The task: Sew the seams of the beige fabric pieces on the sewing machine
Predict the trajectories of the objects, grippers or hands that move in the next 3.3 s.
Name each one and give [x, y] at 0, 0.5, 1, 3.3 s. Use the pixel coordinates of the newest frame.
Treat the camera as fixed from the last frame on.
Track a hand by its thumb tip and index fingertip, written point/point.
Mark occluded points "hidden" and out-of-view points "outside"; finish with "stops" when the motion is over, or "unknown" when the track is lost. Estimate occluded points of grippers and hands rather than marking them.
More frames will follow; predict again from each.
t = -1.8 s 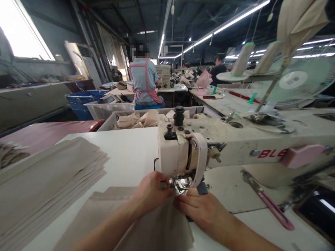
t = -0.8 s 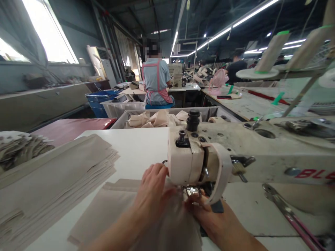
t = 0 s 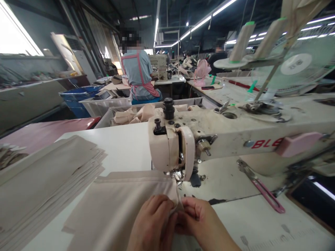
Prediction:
beige fabric piece: [125, 212] [128, 210] [132, 210] [147, 206]
left hand: [168, 215]/[175, 212] [179, 227]/[183, 222] [183, 229]/[186, 224] [159, 212]/[169, 203]
right hand: [170, 213]/[169, 213] [174, 222]/[173, 234] [176, 222]/[174, 233] [184, 217]/[172, 205]

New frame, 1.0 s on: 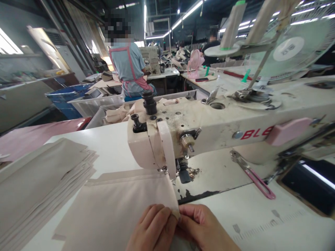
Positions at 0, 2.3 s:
beige fabric piece: [121, 212] [139, 205]
left hand: [174, 226]/[178, 219] [151, 211]/[162, 200]
right hand: [168, 219]/[167, 230] [175, 214]/[165, 202]

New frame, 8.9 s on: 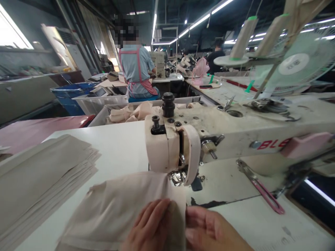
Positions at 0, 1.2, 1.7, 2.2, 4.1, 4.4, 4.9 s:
beige fabric piece: [128, 211] [121, 206] [121, 199] [120, 195] [117, 188] stops
left hand: [162, 225]/[173, 209] [167, 182]/[168, 190] unknown

